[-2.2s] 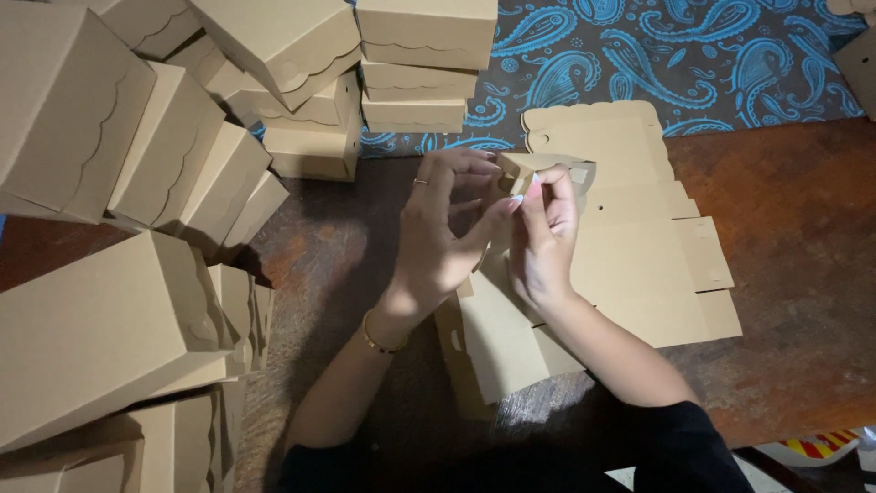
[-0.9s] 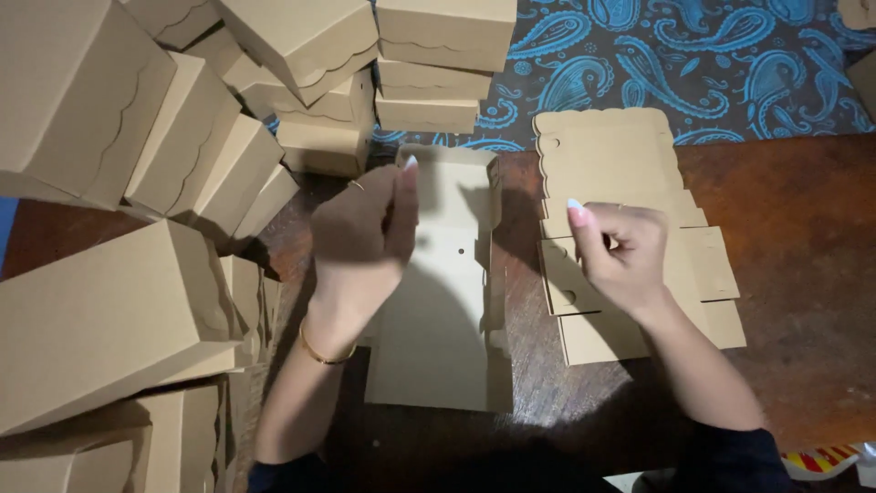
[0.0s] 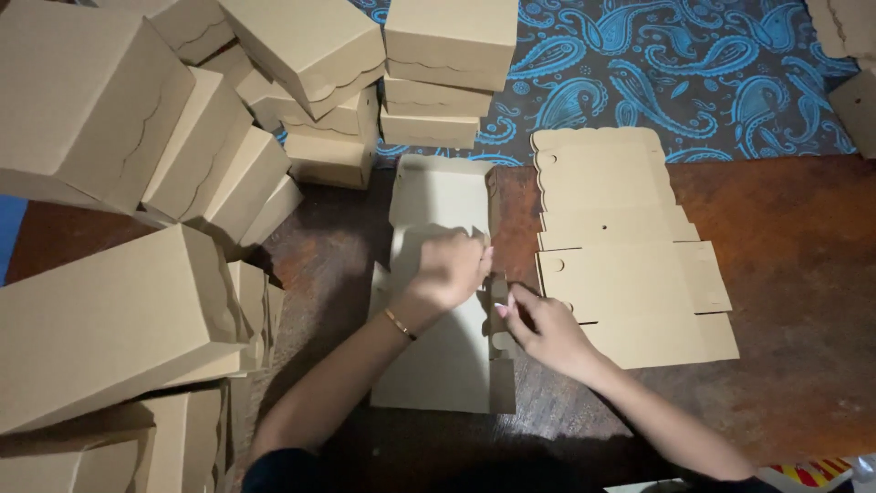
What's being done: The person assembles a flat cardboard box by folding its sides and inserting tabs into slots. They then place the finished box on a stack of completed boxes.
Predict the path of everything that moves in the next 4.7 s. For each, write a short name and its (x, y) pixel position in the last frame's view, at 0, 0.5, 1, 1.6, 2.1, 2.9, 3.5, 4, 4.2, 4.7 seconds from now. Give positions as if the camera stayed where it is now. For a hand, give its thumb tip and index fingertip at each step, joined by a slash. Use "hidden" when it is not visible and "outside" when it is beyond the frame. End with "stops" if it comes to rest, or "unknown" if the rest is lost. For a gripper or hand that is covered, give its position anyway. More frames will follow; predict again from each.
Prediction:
brown cardboard box with scalloped lid: (441, 281) (429, 286) (427, 258) (421, 214) (423, 214) (420, 225) (434, 224) (443, 229) (453, 222) (457, 222)
left hand: (492, 252)/(473, 254) (472, 291)/(473, 251) (463, 247)/(472, 210) (477, 248)/(475, 208) (471, 253)/(482, 213) (473, 251)/(472, 222) (474, 260)/(485, 242) (461, 264)/(465, 241) (415, 217)/(415, 187) (398, 217)/(383, 229)
right hand: (505, 316)/(511, 317) (517, 300)/(512, 306) (529, 262)/(522, 259) (493, 241)/(497, 232) (486, 243)/(495, 240) (488, 230)/(488, 236) (489, 237)/(488, 243) (500, 230)/(515, 221) (510, 219)/(524, 201) (461, 222)/(463, 220)

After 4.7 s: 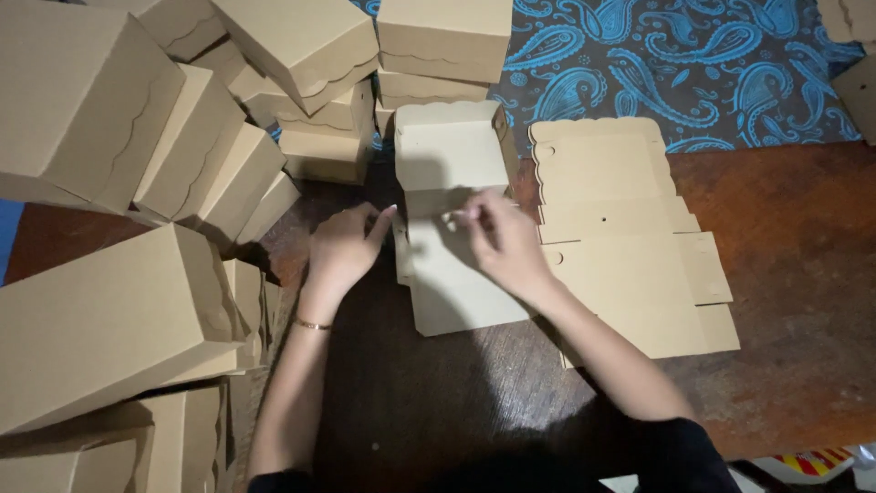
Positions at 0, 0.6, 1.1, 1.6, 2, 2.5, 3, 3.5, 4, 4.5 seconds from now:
brown cardboard box with scalloped lid: (454, 216) (475, 205) (475, 200) (478, 197) (487, 197) (474, 210) (460, 218) (444, 226) (440, 230) (448, 221)
left hand: (395, 213)/(381, 225) (404, 198)/(414, 212) (405, 193)/(416, 210) (417, 198)/(423, 210) (424, 206)/(422, 215) (430, 221)/(415, 229) (413, 223)/(396, 244) (387, 238)/(383, 249) (535, 344)/(487, 295) (490, 341)/(479, 331)
right hand: (459, 217)/(460, 214) (441, 209)/(429, 207) (438, 209)/(432, 219) (439, 204)/(434, 192) (446, 197)/(435, 201) (433, 217)/(429, 223) (421, 229)/(427, 225) (400, 278)/(409, 265) (500, 272)/(522, 267) (513, 261)/(514, 278)

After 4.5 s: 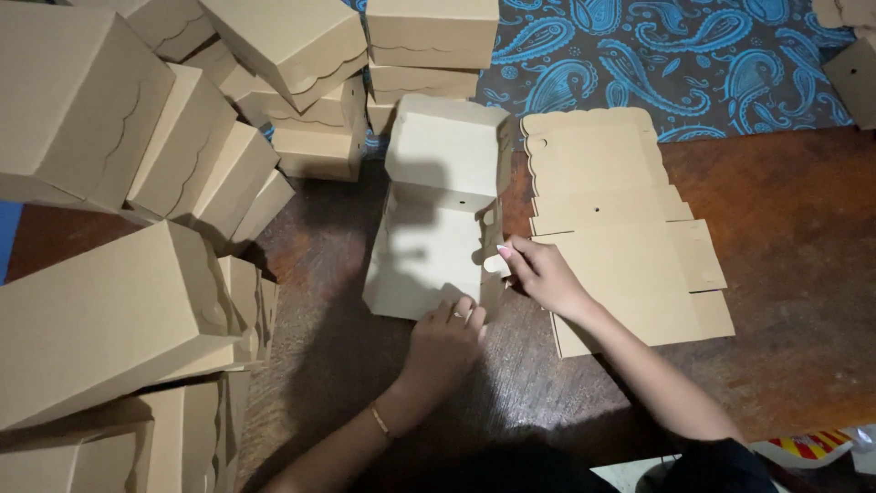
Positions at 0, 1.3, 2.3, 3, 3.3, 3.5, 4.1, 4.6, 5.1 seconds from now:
brown cardboard box with scalloped lid: (438, 212) (470, 220) (478, 227) (475, 225) (484, 224) (498, 228) (508, 234) (502, 243) (473, 266)
left hand: (484, 331)/(472, 320) (461, 308)/(456, 303) (461, 312)/(461, 302) (465, 317)/(467, 295) (458, 315)/(467, 298) (467, 325)/(474, 301) (480, 330)/(476, 317) (462, 319)/(453, 314) (373, 261)/(383, 264)
right hand: (504, 250)/(506, 267) (481, 319)/(477, 331) (487, 319)/(480, 336) (489, 316)/(486, 334) (478, 327)/(473, 326) (478, 325)/(478, 329) (486, 317)/(484, 347) (548, 350)/(527, 351) (695, 261)/(644, 276)

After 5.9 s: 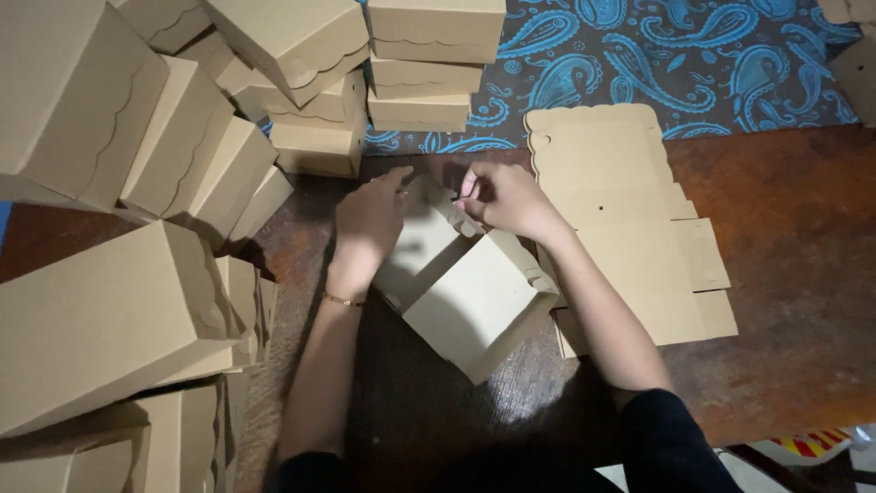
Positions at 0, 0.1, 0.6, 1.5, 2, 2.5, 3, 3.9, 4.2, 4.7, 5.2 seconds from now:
brown cardboard box with scalloped lid: (458, 277) (460, 280) (433, 269) (422, 267) (416, 271) (408, 239) stops
left hand: (402, 197)/(410, 172) (395, 193)/(409, 177) (389, 189)/(420, 168) (364, 168)/(383, 162) (373, 187)/(394, 185) (429, 177)/(406, 162) (432, 187)/(424, 148) (440, 198)/(434, 156) (444, 198)/(434, 155) (440, 199)/(437, 156) (447, 204)/(451, 161)
right hand: (461, 208)/(464, 200) (455, 211)/(464, 206) (461, 205)/(458, 185) (464, 197)/(458, 189) (463, 192)/(460, 190) (466, 178)/(467, 174) (461, 182)/(468, 184) (457, 185)/(460, 185) (456, 183)/(461, 190) (456, 183)/(465, 194) (460, 182)/(469, 192)

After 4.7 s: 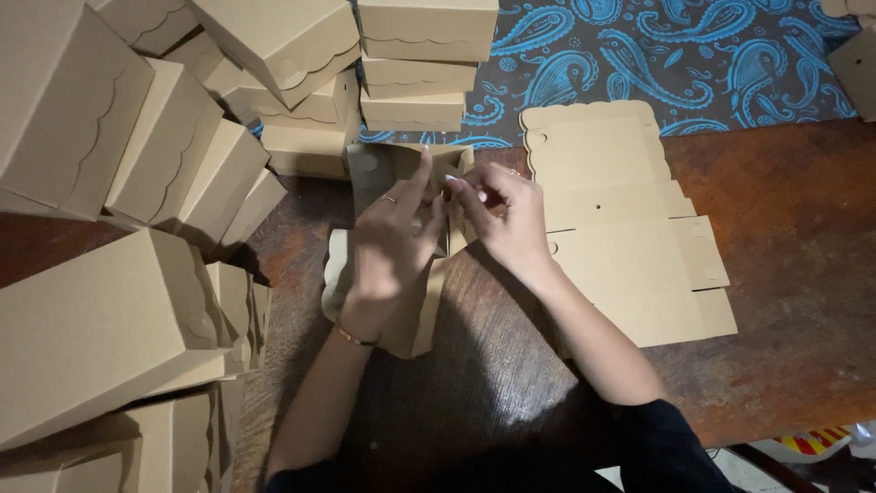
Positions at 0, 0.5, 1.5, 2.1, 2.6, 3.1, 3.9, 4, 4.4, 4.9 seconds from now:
brown cardboard box with scalloped lid: (404, 244) (401, 243) (405, 245) (394, 264) (393, 279) (400, 278) (485, 271) (487, 274) (497, 328) (488, 320)
left hand: (435, 200)/(431, 156) (442, 206)/(445, 162) (483, 226)/(451, 161) (444, 315)/(453, 301) (470, 355)/(455, 332) (473, 346)/(444, 345) (403, 305)/(376, 262) (410, 307)/(392, 265) (424, 318)/(412, 286) (404, 328)/(404, 276)
right hand: (451, 184)/(460, 196) (455, 183)/(464, 193) (462, 204)/(460, 150) (482, 338)/(492, 287) (478, 364)/(479, 327) (480, 346)/(488, 337) (564, 253)/(572, 246) (582, 228)/(593, 232) (544, 255)/(545, 232) (556, 293)/(558, 230)

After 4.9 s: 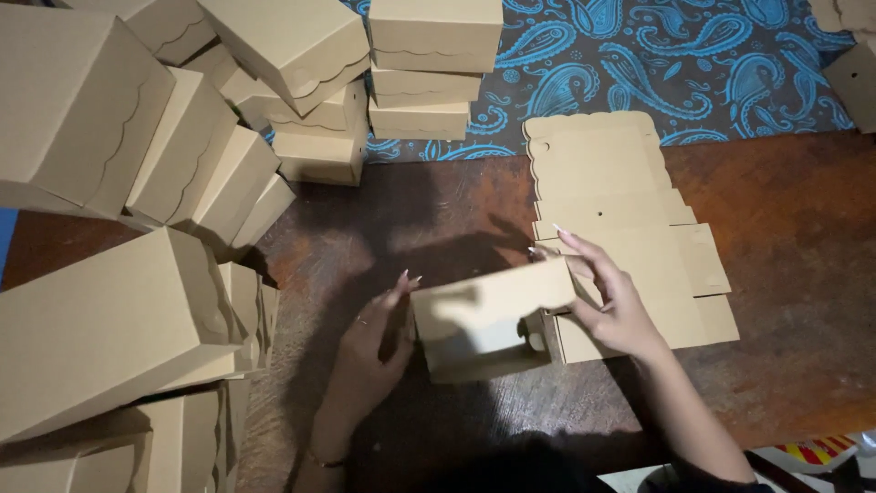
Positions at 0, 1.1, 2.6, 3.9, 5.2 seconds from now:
brown cardboard box with scalloped lid: (490, 322) (471, 310) (475, 277) (463, 268) (407, 224)
left hand: (408, 329)/(409, 279) (453, 359)/(419, 281) (419, 313)/(413, 267) (411, 295)/(373, 269) (393, 294)/(341, 261)
right hand: (557, 296)/(559, 236) (530, 318)/(511, 266) (518, 316)/(520, 244) (518, 305)/(512, 257) (477, 220)/(481, 188)

